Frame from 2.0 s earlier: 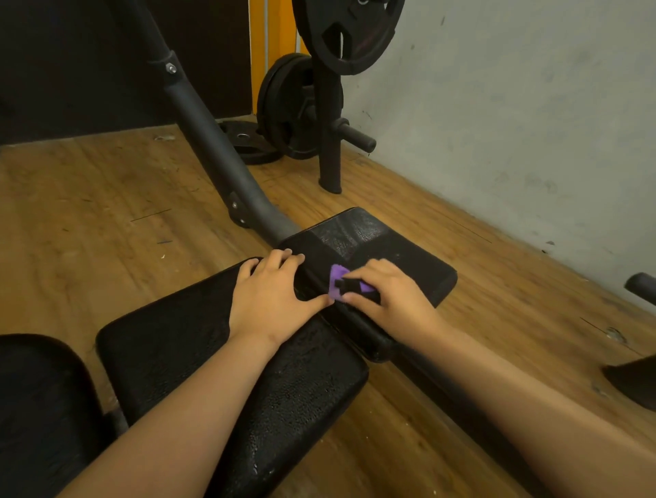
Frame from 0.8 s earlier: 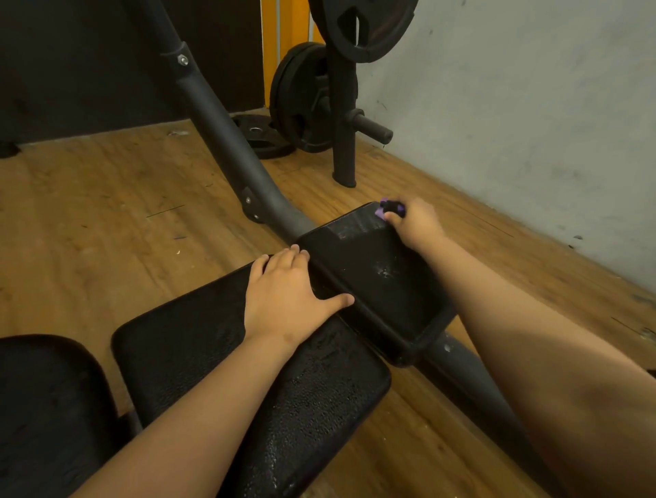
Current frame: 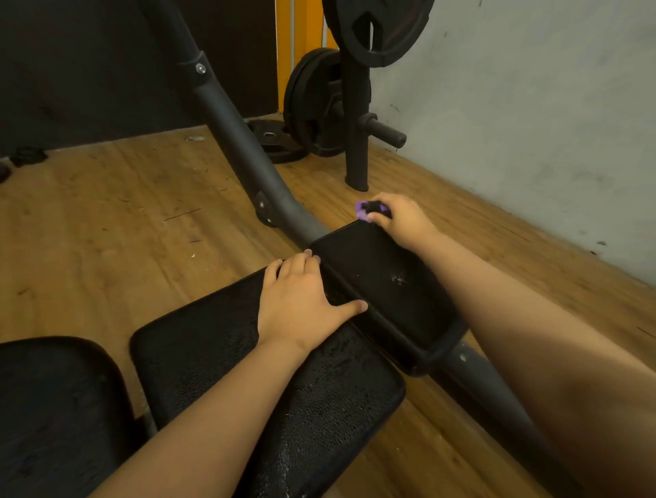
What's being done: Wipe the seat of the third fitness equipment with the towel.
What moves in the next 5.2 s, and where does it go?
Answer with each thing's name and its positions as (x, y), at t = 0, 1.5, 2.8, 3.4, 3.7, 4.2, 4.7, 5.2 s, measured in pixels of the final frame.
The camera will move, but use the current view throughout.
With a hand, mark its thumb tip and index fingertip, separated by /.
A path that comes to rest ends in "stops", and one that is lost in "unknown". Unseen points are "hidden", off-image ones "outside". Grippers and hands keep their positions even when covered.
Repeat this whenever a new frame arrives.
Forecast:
purple towel with black trim: (370, 211) (419, 282) (410, 245) (417, 242) (390, 258) (374, 272) (391, 246) (449, 247)
right hand: (367, 214)/(365, 208) (409, 276)/(406, 271) (418, 242)/(407, 230) (422, 249)/(426, 235) (396, 270)/(392, 261) (382, 297)/(385, 286) (393, 267)/(399, 258) (455, 268)/(452, 252)

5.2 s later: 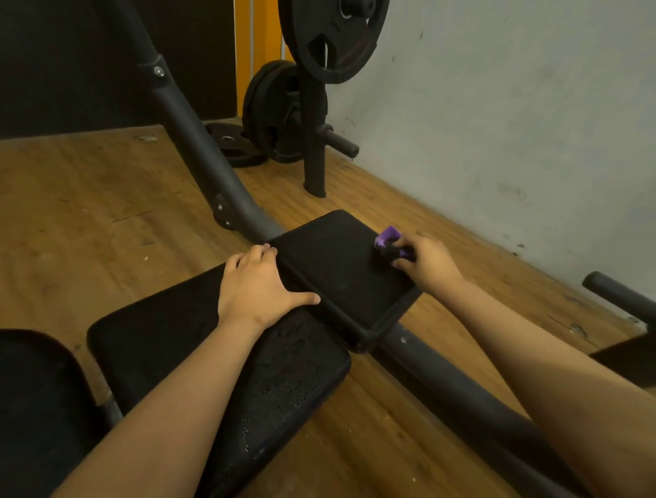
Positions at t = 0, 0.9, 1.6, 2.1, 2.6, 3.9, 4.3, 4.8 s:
purple towel with black trim: (391, 244) (350, 267) (306, 299) (328, 321) (322, 311) outside (373, 477) (310, 329)
left hand: (322, 292)/(274, 241) (268, 334)/(238, 293) (266, 334)/(235, 290) (266, 334)/(235, 291) (260, 339)/(233, 301) outside outside (156, 454)/(133, 347)
right hand: (396, 261)/(393, 249) (368, 278)/(352, 261) (319, 310)/(314, 300) (341, 321)/(333, 310) (331, 324)/(330, 303) outside (419, 486)/(397, 471) (327, 327)/(320, 324)

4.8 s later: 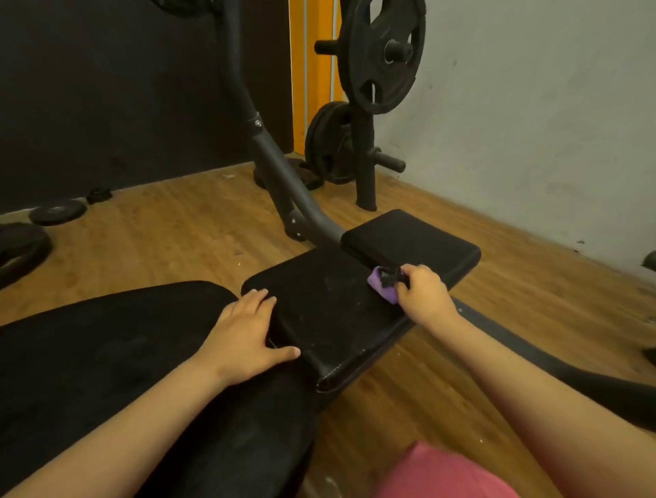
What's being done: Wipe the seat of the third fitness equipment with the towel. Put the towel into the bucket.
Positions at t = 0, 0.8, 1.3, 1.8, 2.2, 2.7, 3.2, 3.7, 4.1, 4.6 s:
purple towel with black trim: (385, 283) (294, 292) (355, 338) (351, 327) (325, 220) (11, 37) hidden hidden hidden hidden
left hand: (301, 344)/(276, 288) (294, 346)/(268, 285) (296, 345)/(266, 287) (300, 302)/(290, 287) (281, 220)/(279, 211) outside unknown
right hand: (398, 280)/(392, 280) (306, 290)/(300, 290) (369, 348)/(356, 328) (359, 332)/(348, 320) (336, 220)/(327, 216) (21, 20)/(26, 44) unknown

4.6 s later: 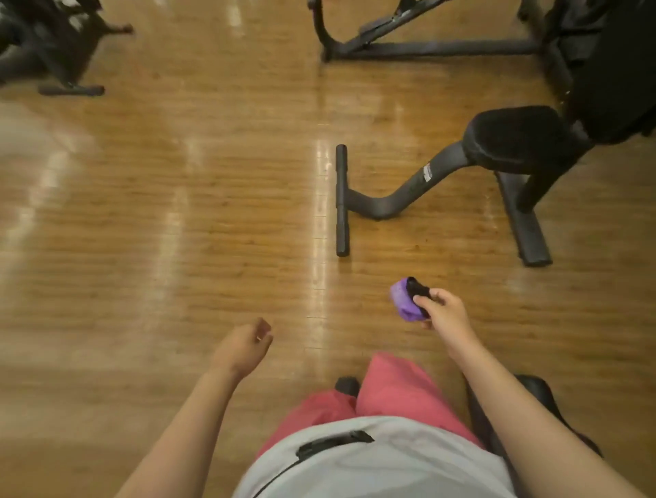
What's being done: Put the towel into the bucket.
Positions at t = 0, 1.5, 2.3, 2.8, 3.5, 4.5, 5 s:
purple towel with black trim: (410, 299) (230, 25) outside outside outside outside outside
left hand: (269, 335)/(267, 334) (148, 44)/(149, 47) outside outside outside outside outside
right hand: (417, 301)/(418, 301) (233, 29)/(233, 24) outside outside outside outside outside

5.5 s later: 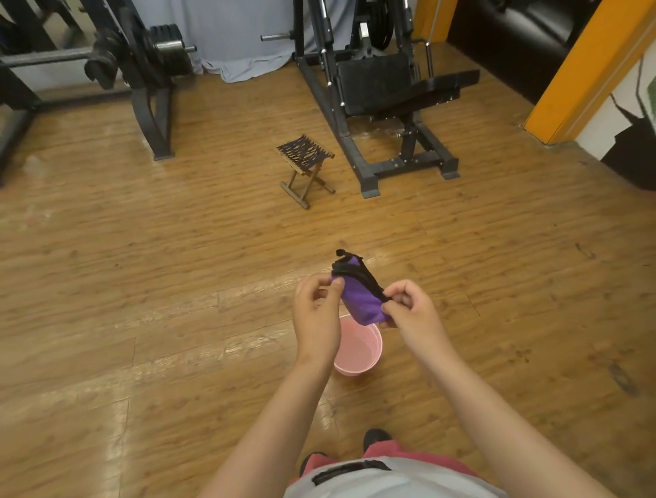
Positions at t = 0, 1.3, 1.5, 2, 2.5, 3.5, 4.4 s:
purple towel with black trim: (360, 292) (371, 285) (371, 291) (351, 299) (339, 311) (329, 345) (328, 343)
left hand: (339, 280)/(344, 284) (343, 254)/(347, 255) (342, 254)/(342, 260) (322, 267)/(319, 274) (332, 316)/(334, 311) (318, 344)/(317, 341) (326, 352)/(317, 351)
right hand: (386, 308)/(383, 296) (393, 268)/(381, 247) (388, 277)/(370, 259) (371, 283)/(364, 276) (353, 297)/(353, 292) (338, 346)/(336, 342) (342, 352)/(341, 347)

